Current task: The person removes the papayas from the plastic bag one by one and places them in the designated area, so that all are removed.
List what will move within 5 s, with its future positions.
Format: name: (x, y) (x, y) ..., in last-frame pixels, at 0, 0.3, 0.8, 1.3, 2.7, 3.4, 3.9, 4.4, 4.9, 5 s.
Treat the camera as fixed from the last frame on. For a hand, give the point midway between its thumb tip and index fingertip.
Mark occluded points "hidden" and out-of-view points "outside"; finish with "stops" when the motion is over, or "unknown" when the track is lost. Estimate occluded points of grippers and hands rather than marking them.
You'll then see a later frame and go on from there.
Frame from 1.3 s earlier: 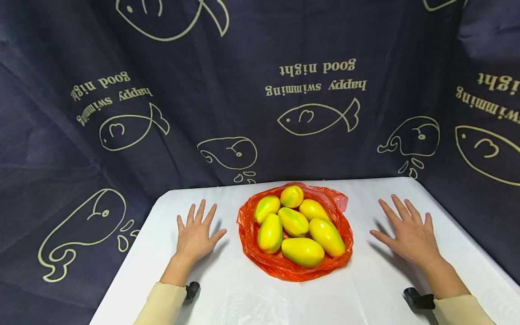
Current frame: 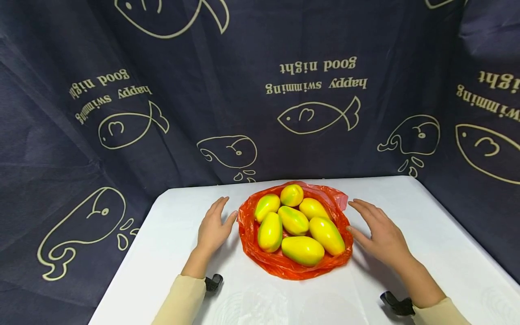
yellow papaya: (327, 236) (327, 236) (327, 236) (327, 236) (325, 234) (327, 228) (328, 222) (334, 215) (348, 206) (349, 206)
left hand: (232, 205) (238, 206) (243, 203) (250, 207) stops
right hand: (352, 217) (343, 219) (330, 225) (323, 227) (320, 231) (325, 222) (329, 215) (336, 207) (350, 199) (352, 198)

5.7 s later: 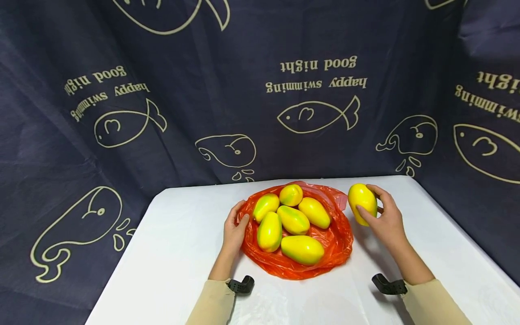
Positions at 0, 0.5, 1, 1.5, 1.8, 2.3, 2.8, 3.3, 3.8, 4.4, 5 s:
yellow papaya: (362, 204) (368, 204) (370, 208) stops
right hand: (366, 196) (370, 195) (373, 199) (372, 201) (372, 201) (374, 203) (375, 202) (375, 199) (361, 197) (336, 207) (311, 227)

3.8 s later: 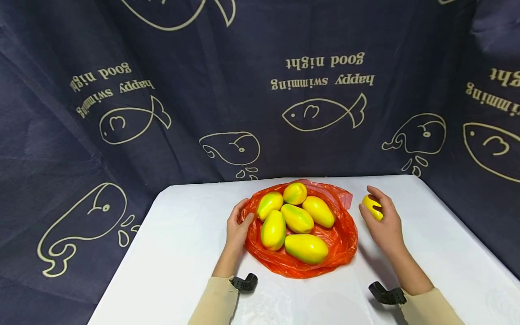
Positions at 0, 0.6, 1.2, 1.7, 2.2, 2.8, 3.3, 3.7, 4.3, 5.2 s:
yellow-green papaya: (306, 248) (306, 248) (306, 248) (306, 248) (306, 248) (306, 247) (306, 247) (308, 243) (312, 234) (335, 212)
right hand: (367, 197) (341, 206) (316, 226) (310, 238) (309, 246) (308, 246) (308, 245) (310, 241) (316, 231) (341, 213)

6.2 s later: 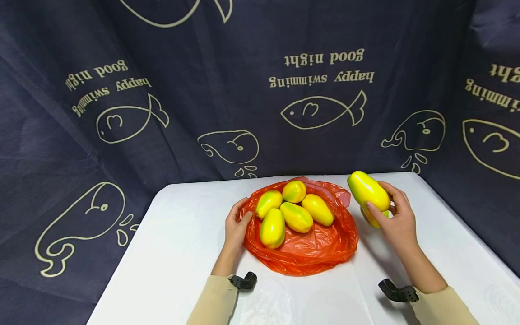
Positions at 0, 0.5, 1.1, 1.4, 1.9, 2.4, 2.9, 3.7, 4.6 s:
yellow-green papaya: (369, 192) (387, 191) (399, 197) (403, 201) (402, 205) stops
right hand: (376, 193) (397, 190) (408, 196) (412, 200) (412, 204) (413, 206) (413, 207) (413, 208) (401, 197)

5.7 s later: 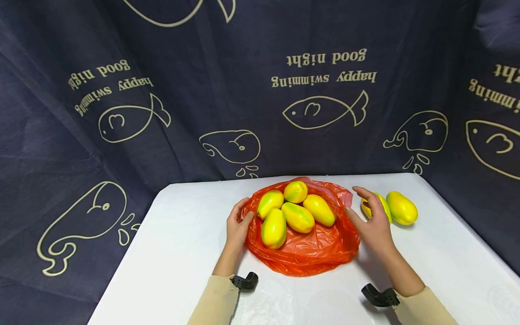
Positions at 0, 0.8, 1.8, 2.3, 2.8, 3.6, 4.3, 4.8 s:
right hand: (352, 198) (328, 208) (303, 216) (292, 220) (280, 225) (270, 232) stops

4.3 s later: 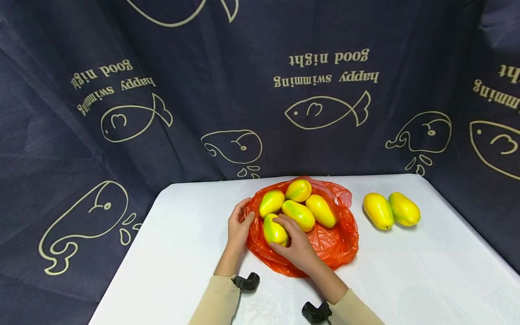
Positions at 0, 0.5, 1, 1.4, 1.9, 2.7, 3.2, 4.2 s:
yellow papaya with green streak: (275, 231) (275, 231) (278, 227) (283, 223) (291, 218) (307, 210) (318, 206) (338, 202)
right hand: (272, 233) (272, 232) (276, 227) (282, 225) (289, 220) (307, 211) (318, 207) (340, 202)

